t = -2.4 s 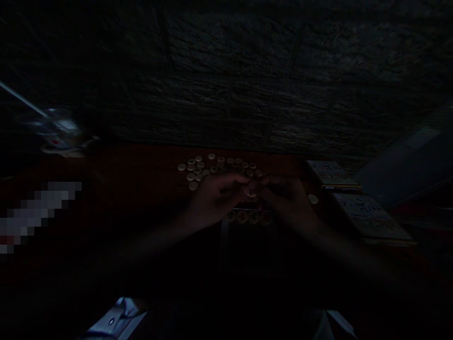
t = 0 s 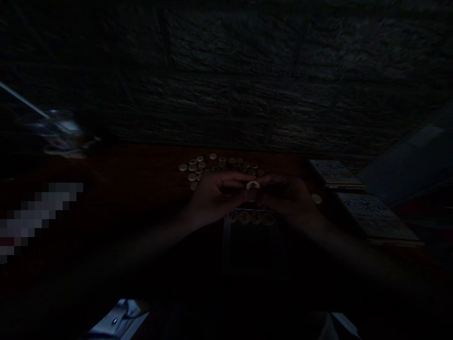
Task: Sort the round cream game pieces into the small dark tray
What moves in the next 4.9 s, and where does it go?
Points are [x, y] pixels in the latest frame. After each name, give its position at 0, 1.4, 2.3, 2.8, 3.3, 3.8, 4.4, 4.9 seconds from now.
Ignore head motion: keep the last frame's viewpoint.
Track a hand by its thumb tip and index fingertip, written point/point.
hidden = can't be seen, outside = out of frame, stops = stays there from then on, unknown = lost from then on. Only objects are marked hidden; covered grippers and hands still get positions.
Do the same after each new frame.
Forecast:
left hand: [257, 195]/[258, 181] [253, 181]/[255, 176] [255, 191]/[255, 176] [254, 194]/[256, 177] stops
right hand: [248, 196]/[250, 190] [256, 182]/[252, 183] [255, 183]/[251, 181] [253, 186]/[251, 189] stops

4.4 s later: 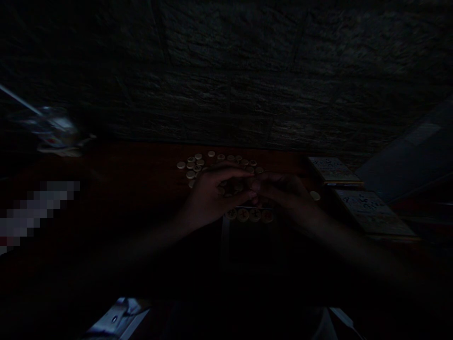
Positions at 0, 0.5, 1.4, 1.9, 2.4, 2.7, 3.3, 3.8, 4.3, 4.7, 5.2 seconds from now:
left hand: [255, 193]/[256, 177] [254, 193]/[256, 177] [254, 195]/[257, 177] [254, 195]/[257, 177] [256, 197]/[258, 179] [252, 194]/[257, 180] [251, 195]/[258, 180] [250, 192]/[258, 177] [250, 192]/[261, 176] [248, 187]/[252, 178] [251, 191]/[255, 178]

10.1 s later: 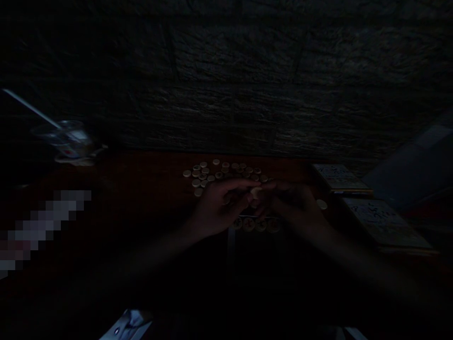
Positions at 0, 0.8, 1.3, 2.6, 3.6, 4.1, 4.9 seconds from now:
round cream game piece: [256, 193] [255, 191] [254, 190] [255, 194] hidden hidden [237, 238]
left hand: [252, 198]/[261, 187] [257, 206]/[265, 192] [252, 199]/[259, 185] [255, 200]/[258, 189] [242, 188]/[250, 192] [245, 191]/[251, 195] [240, 191]/[243, 190]
right hand: [256, 198]/[254, 195] [255, 201]/[256, 201] [255, 201]/[252, 192] [257, 204]/[256, 193] [245, 246]/[239, 251] [245, 243]/[235, 252] [266, 190]/[261, 194]

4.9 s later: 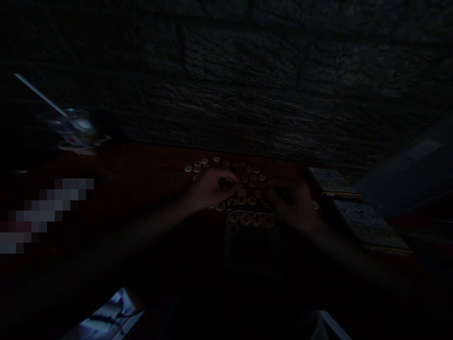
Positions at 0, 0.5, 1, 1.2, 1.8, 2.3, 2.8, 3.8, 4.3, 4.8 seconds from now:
round cream game piece: [242, 200] [242, 199] [247, 191] [249, 192] [253, 192] [253, 192] [253, 189] [256, 194] [254, 190] [254, 196]
left hand: [239, 187]/[242, 186] [245, 202]/[247, 198] [252, 197]/[253, 186] [255, 202]/[254, 189] [252, 201]/[255, 189] [254, 200]/[257, 189] [254, 194]/[254, 187] [257, 206]/[257, 194] [254, 197]/[256, 187] [254, 195]/[256, 192]
right hand: [264, 187]/[258, 190] [266, 186]/[258, 186] [251, 196]/[250, 188] [252, 195]/[251, 191] [253, 194]/[252, 191] [253, 191]/[251, 197] [254, 195]/[252, 189] [251, 201]/[251, 199] [253, 198]/[248, 190] [252, 195]/[250, 200]

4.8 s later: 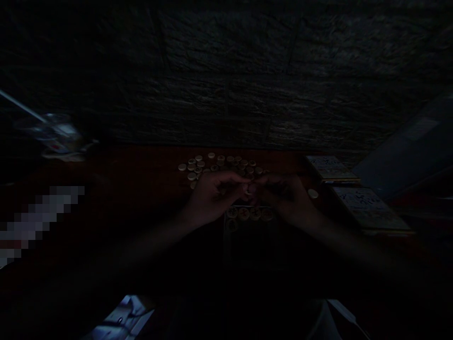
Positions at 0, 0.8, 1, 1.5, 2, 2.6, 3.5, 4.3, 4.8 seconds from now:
round cream game piece: [250, 190] [252, 188] [250, 185] [249, 181] [248, 179] [249, 181] [251, 186] stops
left hand: [250, 188]/[252, 185] [257, 199]/[255, 187] [254, 195]/[251, 182] [250, 185]/[251, 176] [248, 184]/[247, 177] [251, 192]/[254, 174] [252, 194]/[254, 178] [253, 197]/[254, 179] [253, 198]/[254, 179]
right hand: [248, 189]/[246, 193] [246, 194]/[251, 191] [247, 192]/[246, 187] [255, 180]/[248, 183] [253, 183]/[249, 183] [250, 188]/[248, 184] [250, 185]/[249, 195] [248, 189]/[248, 193] [249, 188]/[249, 194]

